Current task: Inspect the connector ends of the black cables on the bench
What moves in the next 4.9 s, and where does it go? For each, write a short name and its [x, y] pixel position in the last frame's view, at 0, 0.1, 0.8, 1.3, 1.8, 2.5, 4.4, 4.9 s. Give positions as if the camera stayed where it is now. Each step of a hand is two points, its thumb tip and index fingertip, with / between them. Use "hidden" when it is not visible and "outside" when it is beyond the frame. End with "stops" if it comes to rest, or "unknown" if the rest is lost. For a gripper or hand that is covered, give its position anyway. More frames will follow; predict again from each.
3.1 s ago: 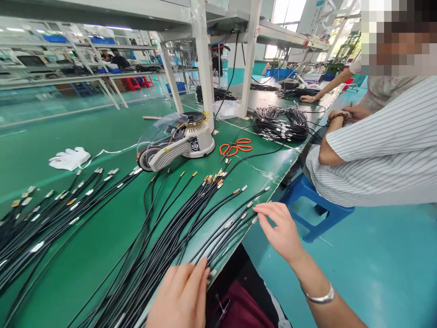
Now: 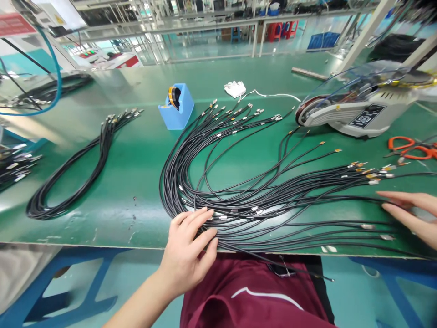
large bundle of black cables: [215, 208] [215, 208] [215, 208] [215, 208] [215, 208] [215, 208] [242, 181] [245, 182]
left hand: [211, 238]/[218, 234] [212, 236]/[219, 234] [219, 222]/[228, 205] [232, 221]/[236, 215] [258, 202]/[254, 208] [268, 202]/[265, 209] unknown

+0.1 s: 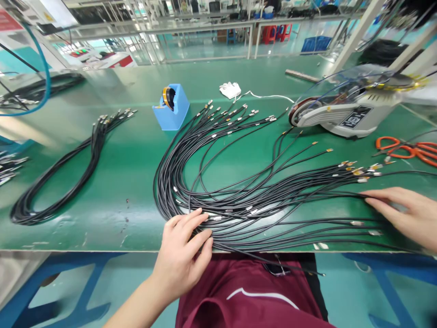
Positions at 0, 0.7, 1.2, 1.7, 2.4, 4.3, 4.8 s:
large bundle of black cables: [212, 210] [212, 210] [212, 210] [212, 210] [212, 210] [238, 182] [241, 183]
left hand: [206, 238]/[214, 235] [214, 223]/[222, 206] [226, 222]/[231, 216] [252, 202]/[249, 208] [262, 202]/[259, 210] unknown
right hand: [368, 202]/[364, 197] [370, 206]/[356, 201] [382, 198]/[374, 190] [315, 214]/[301, 209] [278, 196]/[271, 195] [347, 176]/[332, 168] [358, 149]/[343, 145]

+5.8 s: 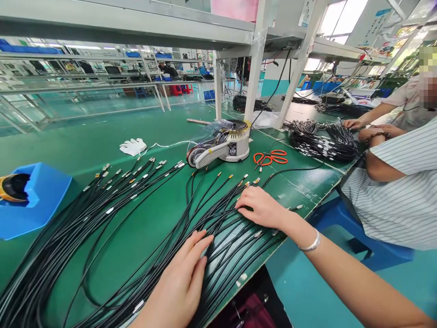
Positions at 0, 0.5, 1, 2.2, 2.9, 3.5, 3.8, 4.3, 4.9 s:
large bundle of black cables: [140, 296] [136, 295] [108, 324] stops
left hand: [200, 257]/[212, 241] [198, 247]/[205, 234] [191, 247]/[199, 240] outside [146, 290]/[149, 279] [154, 284]/[161, 272] [163, 283]/[173, 268] [179, 261]/[183, 270] [178, 255]/[181, 264]
right hand: [241, 208]/[238, 208] [238, 182]/[230, 182] [268, 275]/[258, 280] [240, 273]/[227, 271] [180, 274]/[184, 273] [180, 266]/[179, 266] [180, 263]/[180, 268] [200, 270]/[197, 272] [208, 260]/[209, 258]

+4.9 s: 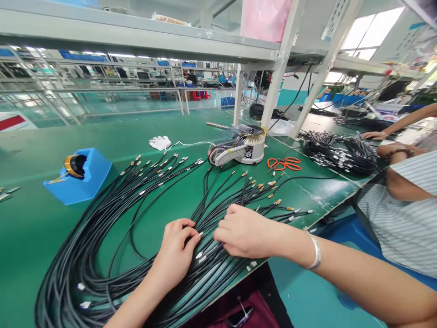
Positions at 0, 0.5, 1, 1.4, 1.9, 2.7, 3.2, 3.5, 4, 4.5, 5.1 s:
black cable with metal connectors: hidden hidden [205, 230] [215, 221] [209, 224] [240, 211] [275, 201] [288, 191] [329, 192] [413, 191] [421, 200]
left hand: [197, 234]/[199, 242] [197, 235]/[198, 242] [203, 233]/[202, 238] [215, 226]/[209, 232] [217, 224]/[210, 236] [245, 212]/[236, 221] [282, 204]/[272, 211] [280, 198]/[265, 207] [338, 195]/[324, 203] [428, 194]/[403, 202] outside/[416, 213]
right hand: [225, 239]/[225, 239] [248, 195]/[243, 196] [270, 198]/[258, 197] [244, 204]/[239, 197] [249, 200]/[239, 193] [263, 191]/[260, 196] [286, 200]/[275, 198] [356, 177]/[342, 174] [391, 184]/[376, 187] outside outside/[424, 197]

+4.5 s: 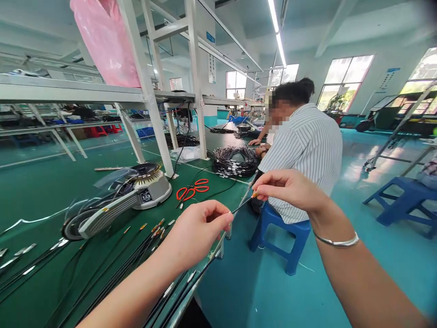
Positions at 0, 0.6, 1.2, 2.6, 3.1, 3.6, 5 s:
black cable with metal connectors: [232, 214] [238, 218] [237, 227] [139, 303] [186, 258] [168, 275] hidden
left hand: [235, 216]/[230, 226] [243, 219]/[240, 230] [240, 228]/[240, 244] outside unknown
right hand: [259, 190]/[255, 190] [244, 214]/[243, 212] [241, 221]/[242, 227] unknown

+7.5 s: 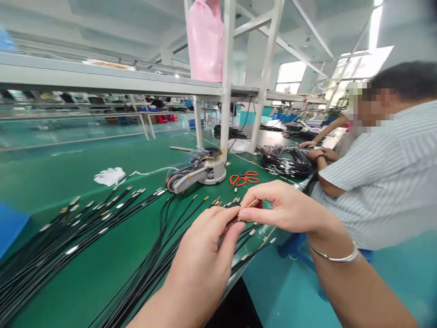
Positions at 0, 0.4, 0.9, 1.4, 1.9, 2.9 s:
black cable with metal connectors: [238, 216] [259, 215] [263, 214] [265, 215] [264, 218] [266, 223]
left hand: [245, 221]/[254, 211] [267, 219]/[262, 223] [270, 216]/[264, 222] [275, 217]/[269, 225] [271, 219]/[267, 233] [271, 224]/[264, 242]
right hand: [244, 216]/[247, 220] [274, 208]/[273, 209] [273, 208]/[276, 214] [276, 209]/[278, 216] [275, 213]/[277, 220] [275, 219]/[273, 226]

